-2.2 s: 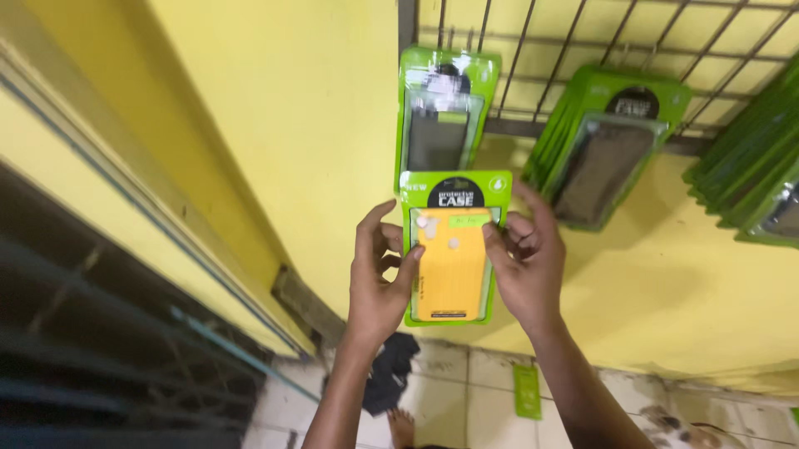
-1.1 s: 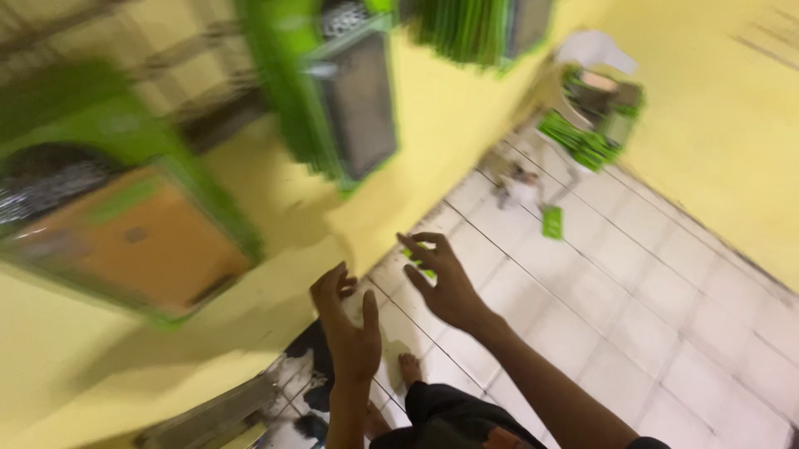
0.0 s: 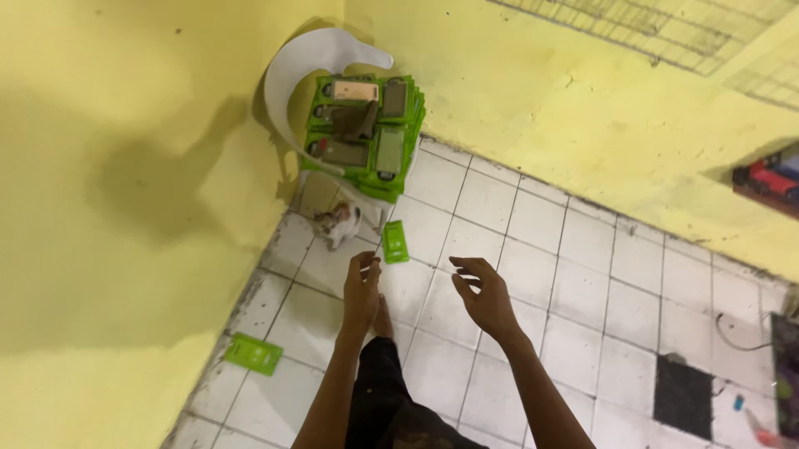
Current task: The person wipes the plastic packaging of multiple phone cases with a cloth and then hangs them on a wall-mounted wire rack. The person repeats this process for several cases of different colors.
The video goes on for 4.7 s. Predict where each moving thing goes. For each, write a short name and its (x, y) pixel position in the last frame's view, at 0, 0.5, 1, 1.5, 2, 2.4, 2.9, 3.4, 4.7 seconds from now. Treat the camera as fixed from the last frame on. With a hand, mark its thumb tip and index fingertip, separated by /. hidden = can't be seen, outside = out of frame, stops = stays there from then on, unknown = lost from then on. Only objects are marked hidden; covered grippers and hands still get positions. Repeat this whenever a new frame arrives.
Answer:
dark phone case with red label in green packaging: (337, 152) (337, 152) (337, 152) (327, 153) (359, 114) (386, 31) outside outside (328, 16)
dark grey-brown wiping cloth: (355, 121) (355, 121) (355, 121) (344, 109) (394, 68) outside outside outside (376, 38)
left hand: (376, 266)/(372, 256) (364, 167)/(354, 168) (352, 170)/(328, 179) (352, 160)/(328, 177) (372, 125)/(349, 126) (402, 46)/(387, 45) outside outside (334, 20)/(310, 31)
right hand: (456, 279)/(452, 262) (402, 134)/(395, 126) (368, 123)/(350, 117) (360, 102)/(354, 98) (397, 34)/(387, 43) outside outside outside (405, 22)/(397, 40)

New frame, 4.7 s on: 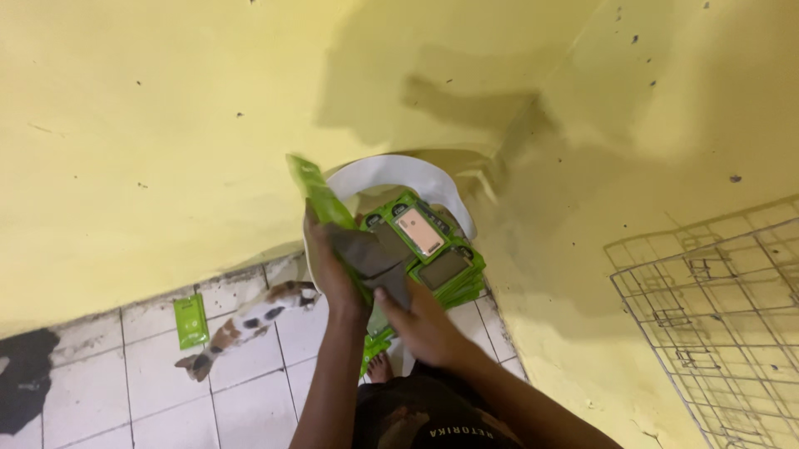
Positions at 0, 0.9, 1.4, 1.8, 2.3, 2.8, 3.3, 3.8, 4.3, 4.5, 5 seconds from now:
dark phone case with red label in green packaging: (327, 218) (361, 294) (348, 302) (305, 298) (213, 283) (134, 311) (75, 320) (11, 336) outside outside outside
dark grey-brown wiping cloth: (375, 259) (407, 251) (396, 258) (409, 259) stops
left hand: (316, 233)/(312, 210) (351, 282)/(343, 277) (338, 293)/(331, 288) (280, 293)/(276, 285) (151, 291)/(155, 278) (38, 330)/(45, 310) outside outside outside outside outside
right hand: (378, 292)/(378, 287) (410, 252)/(418, 248) (409, 259)/(410, 242) (346, 252)/(346, 246) (195, 277)/(198, 268) (98, 309)/(106, 299) (16, 325)/(22, 313) outside outside outside outside

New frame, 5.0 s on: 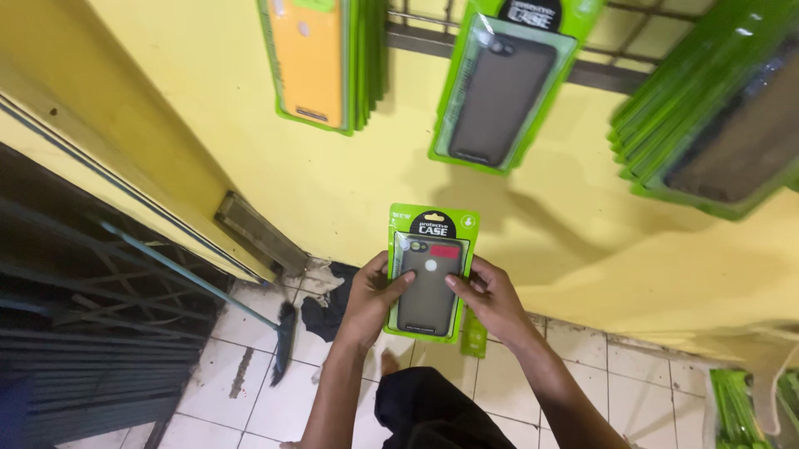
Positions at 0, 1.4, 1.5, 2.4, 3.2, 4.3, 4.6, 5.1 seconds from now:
dark phone case with red label in green packaging: (429, 273) (311, 129) (310, 131) (215, 96) hidden hidden hidden hidden
left hand: (414, 274)/(415, 254) (176, 92)/(164, 71) (172, 98)/(158, 85) (318, 276)/(328, 280) outside outside outside outside
right hand: (449, 278)/(443, 263) (230, 106)/(248, 112) (229, 109)/(247, 117) (386, 310)/(383, 308) outside outside outside outside

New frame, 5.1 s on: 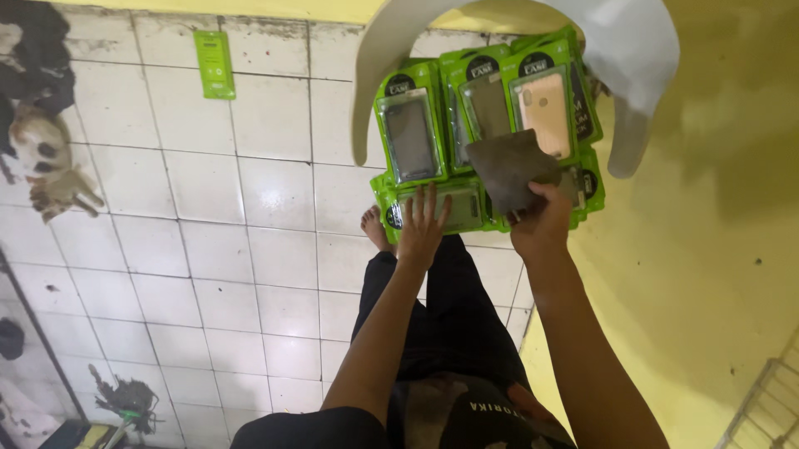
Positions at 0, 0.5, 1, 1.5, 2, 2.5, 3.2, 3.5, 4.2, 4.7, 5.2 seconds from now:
pale green phone case in green packaging: (437, 208) (444, 208) (401, 402) (279, 385) (262, 306) outside (320, 353) (356, 263) (401, 238) (377, 246) (164, 298)
dark grey-brown wiping cloth: (512, 168) (557, 241) outside outside outside outside outside outside (481, 153) (486, 150) (472, 157)
left hand: (431, 234)/(447, 195) (447, 236)/(449, 198) (358, 371)/(421, 331) outside/(244, 398) (182, 357)/(255, 309) outside outside/(314, 406) (285, 296)/(352, 276) (369, 218)/(396, 202) (335, 241)/(347, 216) (46, 355)/(71, 310)
right hand: (536, 191)/(534, 178) (583, 246)/(575, 217) outside outside outside outside outside outside (481, 178)/(507, 144) (460, 195)/(467, 162) (105, 305)/(125, 292)

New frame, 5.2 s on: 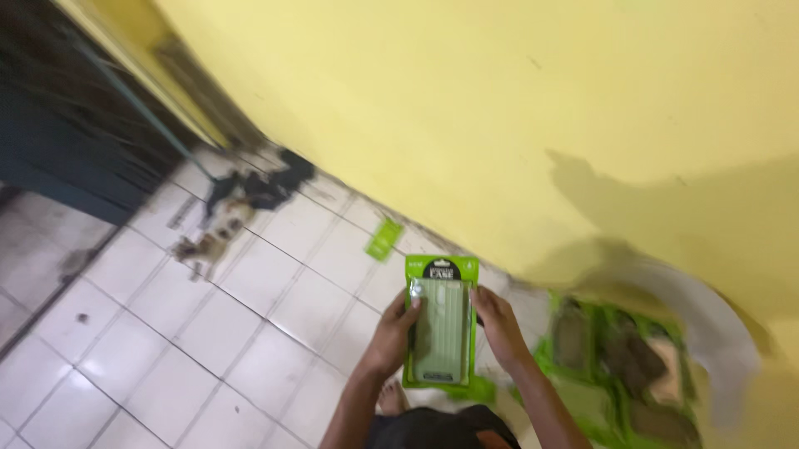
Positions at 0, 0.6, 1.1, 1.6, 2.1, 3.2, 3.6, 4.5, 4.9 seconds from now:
pale green phone case in green packaging: (439, 322) (339, 255) (274, 125) outside outside outside hidden hidden hidden
left hand: (418, 304)/(427, 291) (286, 240)/(295, 226) (203, 75)/(212, 63) outside outside (188, 47)/(206, 54) (309, 162)/(326, 171) (597, 384)/(600, 393) (654, 388)/(655, 389)
right hand: (473, 297)/(460, 300) (342, 237)/(341, 236) (257, 83)/(256, 76) outside outside (227, 67)/(239, 66) (349, 271)/(360, 267) outside (678, 447)/(692, 448)

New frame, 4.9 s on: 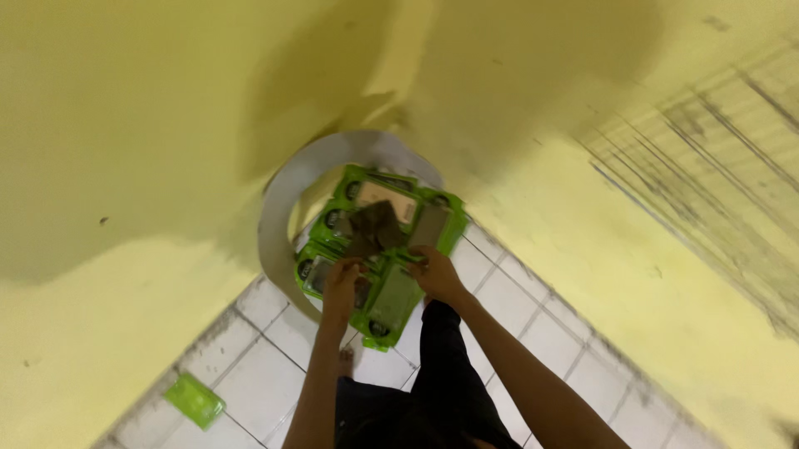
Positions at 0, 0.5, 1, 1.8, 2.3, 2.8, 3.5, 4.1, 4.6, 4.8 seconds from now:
clear blue-grey phone case in green packaging: (327, 277) (327, 277) (327, 277) (361, 273) (429, 277) (436, 300) (353, 313) (395, 269) (363, 271) (368, 293)
dark grey-brown wiping cloth: (375, 228) (353, 244) (381, 218) (439, 223) (404, 283) (352, 273) (399, 360) (491, 242) (422, 271) (357, 297)
left hand: (354, 269)/(358, 263) (361, 287)/(358, 283) (371, 286)/(346, 289) (374, 280)/(340, 274) (435, 335)/(438, 261) (416, 330)/(402, 265) (342, 383)/(346, 307) (385, 308)/(316, 295) (371, 332)/(353, 275) (368, 358)/(360, 281)
right hand: (404, 271)/(410, 253) (364, 229)/(352, 214) (381, 193)/(380, 191) (454, 211)/(430, 207) (466, 313)/(444, 246) (422, 301)/(368, 252) (457, 433)/(385, 403) (496, 275)/(465, 250) (460, 360)/(460, 309) (417, 380)/(346, 358)

